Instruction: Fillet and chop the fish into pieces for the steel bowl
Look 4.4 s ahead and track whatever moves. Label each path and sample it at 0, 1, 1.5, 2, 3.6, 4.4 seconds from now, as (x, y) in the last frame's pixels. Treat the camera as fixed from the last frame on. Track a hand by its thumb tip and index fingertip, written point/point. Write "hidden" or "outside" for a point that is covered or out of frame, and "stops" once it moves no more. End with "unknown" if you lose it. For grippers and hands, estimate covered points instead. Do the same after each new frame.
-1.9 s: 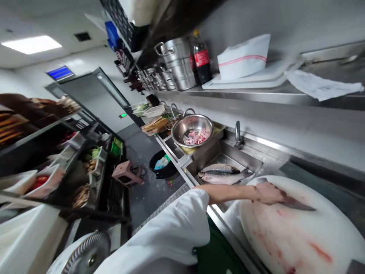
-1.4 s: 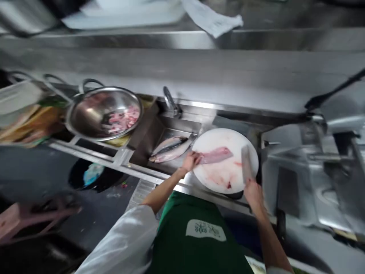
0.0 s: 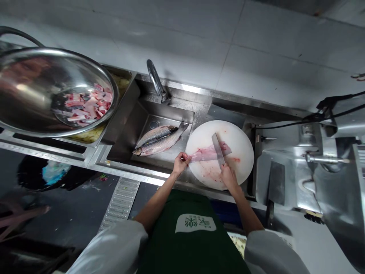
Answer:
steel cleaver: hidden (214, 160) (210, 157) (200, 147) (202, 172) (206, 155)
pink fish fillet with grey skin: (209, 154) (216, 153) (216, 152) (217, 150) (220, 153) (221, 151)
left hand: (192, 156)/(186, 157) (200, 158)/(197, 157) (192, 158)/(192, 158) (199, 156)/(201, 156) (221, 155)/(219, 153) (200, 160)/(202, 160)

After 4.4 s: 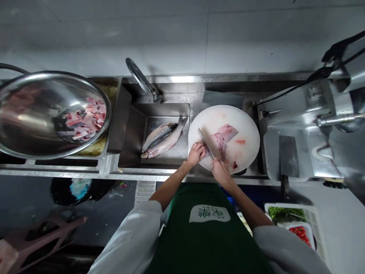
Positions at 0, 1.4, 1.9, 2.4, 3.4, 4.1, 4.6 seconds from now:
steel cleaver: (209, 144) (202, 131) (215, 131) (206, 154) (214, 153) (202, 132) (206, 140)
left hand: (205, 150)/(207, 150) (189, 150)/(191, 149) (199, 154)/(200, 153) (202, 156)/(203, 155) (228, 120)/(222, 125) (199, 148)/(201, 146) (206, 149)/(208, 148)
right hand: (215, 164)/(213, 164) (206, 153)/(209, 152) (220, 148)/(221, 147) (212, 167)/(212, 166) (220, 166)/(217, 164) (212, 149)/(213, 148) (216, 155)/(217, 155)

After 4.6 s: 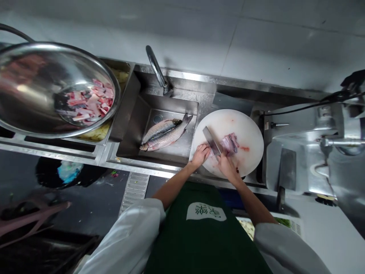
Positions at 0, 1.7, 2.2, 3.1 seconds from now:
steel cleaver: (212, 142) hidden (211, 130) (238, 138)
left hand: (210, 151)/(212, 150) (205, 154)/(207, 153) (193, 152)/(195, 150) (209, 154)/(210, 147)

